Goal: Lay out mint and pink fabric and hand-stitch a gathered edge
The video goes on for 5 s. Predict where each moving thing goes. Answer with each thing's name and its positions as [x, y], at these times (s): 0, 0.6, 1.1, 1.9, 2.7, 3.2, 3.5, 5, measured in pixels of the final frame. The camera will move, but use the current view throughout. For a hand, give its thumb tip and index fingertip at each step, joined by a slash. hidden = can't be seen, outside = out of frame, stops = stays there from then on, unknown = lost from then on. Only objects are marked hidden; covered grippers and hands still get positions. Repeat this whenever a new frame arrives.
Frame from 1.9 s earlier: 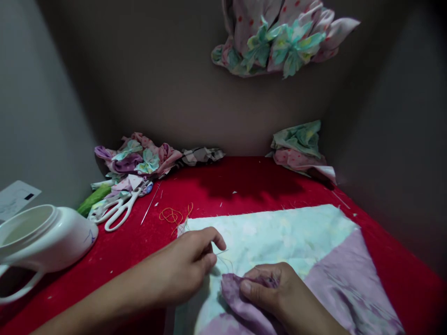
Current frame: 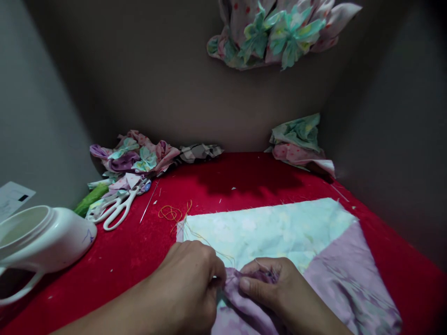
needle with orange thread: [207, 243] [223, 274] [226, 274] [227, 266] [201, 239] [210, 235] [186, 218] [199, 237]
left hand: [211, 285]/[216, 308] [230, 283]/[234, 286] [224, 285]/[238, 289] [235, 277]/[234, 270] [257, 299]/[259, 298] [199, 201]/[197, 202] [153, 175]/[151, 168] [172, 202]/[176, 203]
right hand: [234, 283]/[238, 291] [238, 270]/[241, 283] [239, 270]/[242, 283] [239, 274]/[242, 284] [236, 279]/[254, 289] [241, 288]/[234, 302] [251, 298]/[239, 311] [249, 300]/[241, 304]

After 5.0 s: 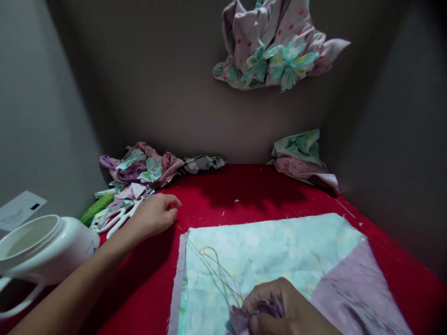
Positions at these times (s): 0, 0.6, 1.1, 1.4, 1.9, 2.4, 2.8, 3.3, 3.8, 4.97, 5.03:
needle with orange thread: [203, 251] [192, 244] [195, 231] [186, 228] [185, 227] [186, 223] [191, 234] [189, 233] [198, 248] stops
left hand: [176, 213]/[180, 215] [226, 295]/[234, 307] [175, 202]/[174, 206] [168, 199]/[168, 198] [230, 273]/[217, 281] [225, 250]/[211, 261] [233, 307]/[232, 314] [218, 284]/[228, 288] [217, 317]/outside stops
right hand: [255, 324]/[246, 329] [243, 322]/[246, 330] [240, 319]/[250, 333] [244, 321]/[246, 326] [249, 315]/[248, 319] [248, 317]/[249, 322] [250, 321]/[249, 320] [251, 317]/[250, 317] [252, 317]/[251, 317] [253, 313]/[249, 313] [252, 312]/[249, 312]

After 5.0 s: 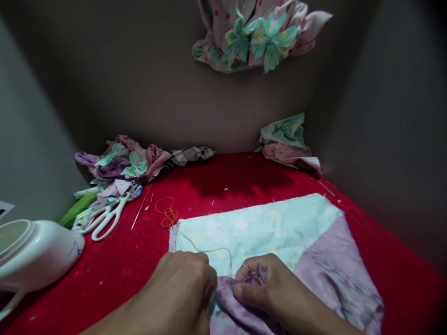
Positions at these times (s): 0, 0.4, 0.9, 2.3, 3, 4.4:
needle with orange thread: [186, 238] [185, 238] hidden [184, 234] [182, 232] [180, 223]
right hand: [240, 290]/[237, 291] [238, 294]/[236, 293] [237, 295]/[235, 294] [236, 286]/[236, 290] [233, 282]/[238, 287] [229, 298]/[258, 322]

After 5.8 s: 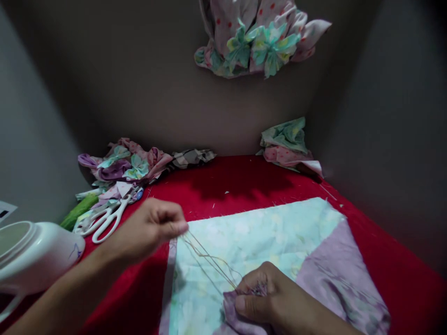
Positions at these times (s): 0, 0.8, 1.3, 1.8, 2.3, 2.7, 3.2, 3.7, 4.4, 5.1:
needle with orange thread: [197, 244] [212, 247] [193, 229] [195, 248] [170, 229] [171, 234] stops
left hand: [185, 222]/[171, 232] [218, 285]/[227, 287] [185, 205]/[164, 223] [195, 220]/[199, 219] [228, 248]/[207, 268] [230, 303]/[223, 306] [222, 302]/[218, 308] [214, 295]/[211, 303] [219, 291]/[214, 288] [210, 274]/[219, 287]
right hand: [236, 309]/[259, 332] [234, 305]/[256, 327] [235, 308]/[254, 323] [235, 306]/[253, 328] [235, 306]/[250, 325] [233, 308]/[241, 314] [244, 307]/[249, 303] [240, 302]/[237, 305] [231, 286]/[238, 303] [231, 272]/[229, 282]

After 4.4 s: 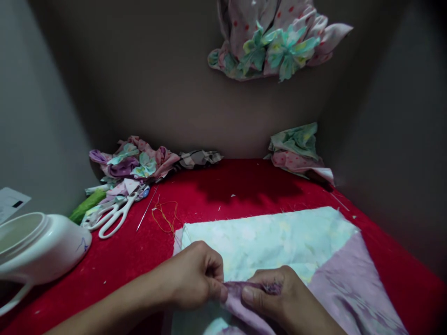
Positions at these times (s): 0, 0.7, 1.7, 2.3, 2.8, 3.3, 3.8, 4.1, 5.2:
needle with orange thread: [175, 234] [175, 233] [175, 233] [177, 236] [228, 282] [232, 284] [230, 283] [234, 281] [224, 266]
left hand: [225, 298]/[219, 294] [216, 279]/[225, 293] [214, 289]/[216, 309] [230, 294]/[237, 297] [231, 293]/[241, 297] [233, 293]/[241, 297] [238, 294]/[228, 289] [244, 285]/[238, 275] [228, 239]/[226, 257]
right hand: [238, 293]/[244, 311] [237, 279]/[235, 288] [237, 279]/[237, 292] [240, 278]/[242, 288] [244, 280]/[246, 290] [243, 277]/[247, 290] [245, 286]/[242, 292] [243, 286]/[244, 294] [239, 277]/[235, 284]

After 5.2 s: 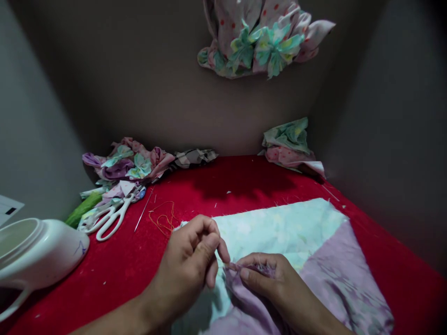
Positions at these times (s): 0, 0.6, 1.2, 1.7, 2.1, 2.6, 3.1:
needle with orange thread: [219, 259] [182, 224] [215, 259] [194, 221] [182, 224] [175, 221] [189, 215]
left hand: [222, 233]/[221, 250] [125, 169]/[121, 163] [220, 267]/[225, 267] [176, 197]/[176, 205] [150, 190]/[151, 189] [225, 259]/[212, 268] [177, 191]/[162, 201]
right hand: [235, 269]/[232, 276] [240, 276]/[233, 280] [240, 277]/[232, 279] [239, 277]/[232, 281] [241, 278]/[234, 280] [241, 278]/[233, 280] [243, 282]/[234, 282]

